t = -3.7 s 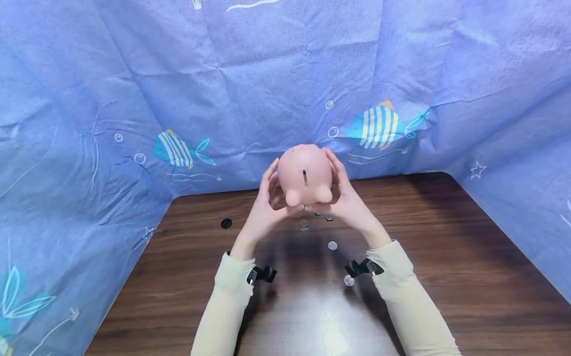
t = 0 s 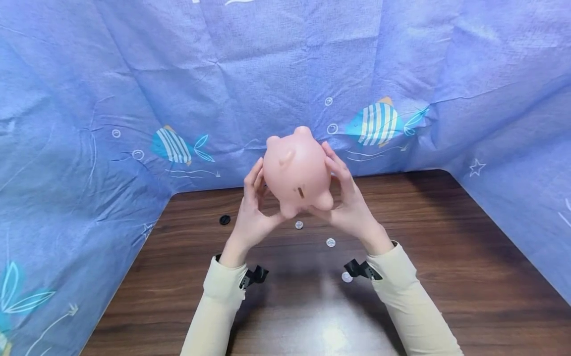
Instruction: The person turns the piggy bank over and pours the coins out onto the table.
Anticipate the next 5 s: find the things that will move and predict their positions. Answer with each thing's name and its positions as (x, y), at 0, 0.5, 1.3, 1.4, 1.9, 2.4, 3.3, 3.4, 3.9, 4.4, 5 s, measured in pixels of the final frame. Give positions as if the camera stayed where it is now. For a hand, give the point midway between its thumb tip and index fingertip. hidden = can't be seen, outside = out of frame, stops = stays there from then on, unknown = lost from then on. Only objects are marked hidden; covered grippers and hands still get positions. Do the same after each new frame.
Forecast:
pink piggy bank: (297, 171) (300, 200) (297, 171) (300, 176) (300, 199) (300, 172) (301, 173) (300, 177) (300, 172) (302, 204) (295, 178)
left hand: (278, 183) (293, 200) (283, 184) (286, 186) (297, 201) (284, 185) (286, 186) (289, 185) (281, 184) (293, 203) (279, 191)
right hand: (314, 183) (310, 198) (315, 178) (313, 181) (310, 201) (317, 178) (315, 180) (311, 184) (317, 178) (310, 211) (312, 186)

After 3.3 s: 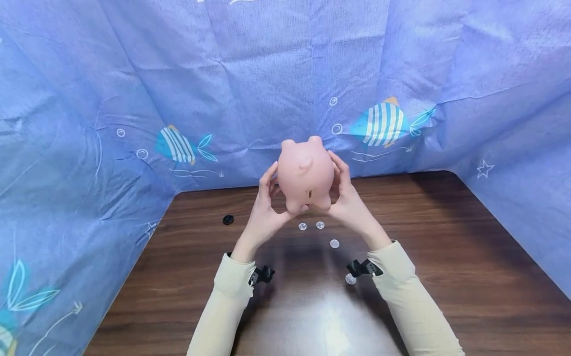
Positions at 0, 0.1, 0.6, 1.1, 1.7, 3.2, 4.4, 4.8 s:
pink piggy bank: (305, 173) (304, 177) (304, 172) (305, 205) (299, 178) (301, 187) (299, 196) (301, 197)
left hand: (290, 186) (293, 185) (285, 185) (296, 203) (283, 191) (291, 190) (272, 212) (291, 193)
right hand: (319, 180) (315, 184) (321, 178) (313, 211) (316, 186) (314, 188) (325, 205) (313, 189)

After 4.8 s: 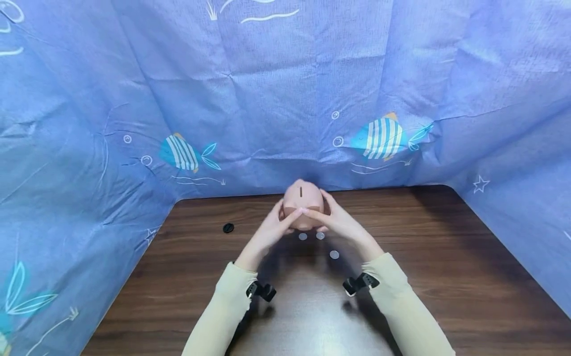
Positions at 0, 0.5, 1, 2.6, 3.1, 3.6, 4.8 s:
pink piggy bank: (303, 205) (307, 194) (306, 216) (304, 186) (306, 207) (302, 193) (307, 188)
left hand: (294, 201) (287, 205) (297, 212) (291, 191) (296, 200) (292, 192) (292, 191)
right hand: (315, 198) (326, 201) (315, 207) (318, 185) unknown

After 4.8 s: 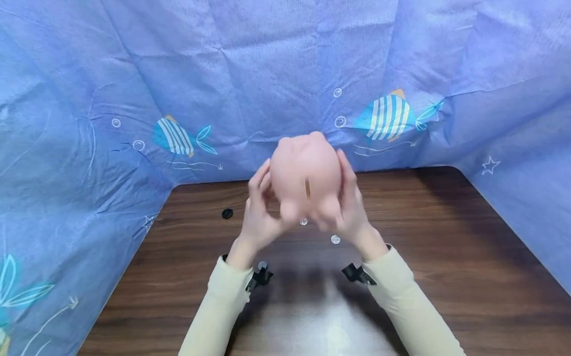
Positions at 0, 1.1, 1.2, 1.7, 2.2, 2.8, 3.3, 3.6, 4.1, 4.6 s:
pink piggy bank: (306, 176) (306, 178) (302, 166) (301, 201) (314, 178) (304, 197) (309, 185) (302, 193) (304, 190) (303, 166)
left hand: (290, 180) (285, 186) (289, 180) (291, 201) (290, 188) (298, 199) (287, 194) (290, 189) (290, 188) (288, 180)

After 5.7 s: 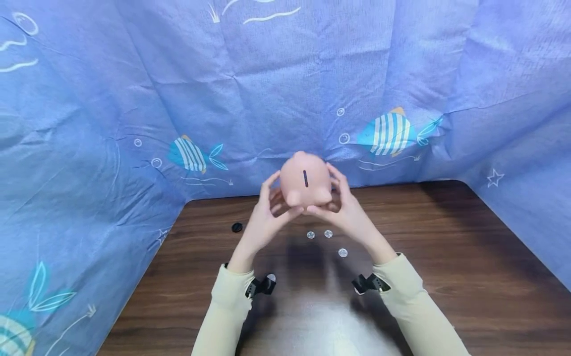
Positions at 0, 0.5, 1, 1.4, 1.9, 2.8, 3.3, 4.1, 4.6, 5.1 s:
pink piggy bank: (305, 181) (308, 204) (306, 178) (310, 208) (307, 196) (309, 205) (308, 190) (310, 207) (309, 211) (310, 217)
left hand: (293, 195) (296, 201) (292, 193) (298, 209) (281, 204) (298, 204) (296, 195) (297, 203) (296, 209) (298, 220)
right hand: (319, 190) (318, 196) (319, 188) (320, 204) (324, 200) (321, 198) (321, 189) (322, 195) (319, 202) (322, 214)

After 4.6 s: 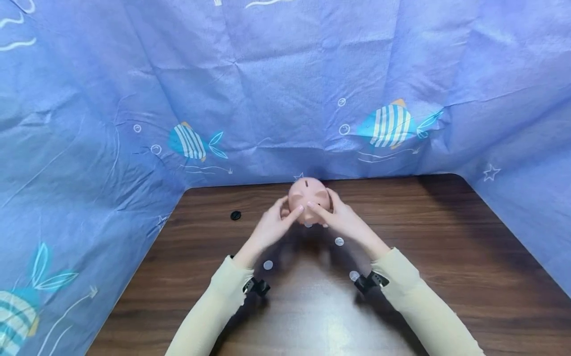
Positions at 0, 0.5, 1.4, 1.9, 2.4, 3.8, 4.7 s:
pink piggy bank: (309, 201) (309, 208) (308, 169) (310, 191) (308, 186) (312, 167) (303, 169)
left hand: (296, 199) (297, 209) (288, 180) (298, 193) (295, 186) (291, 178) (286, 183)
right hand: (319, 193) (321, 204) (331, 175) (323, 186) (321, 183) (328, 177) (320, 182)

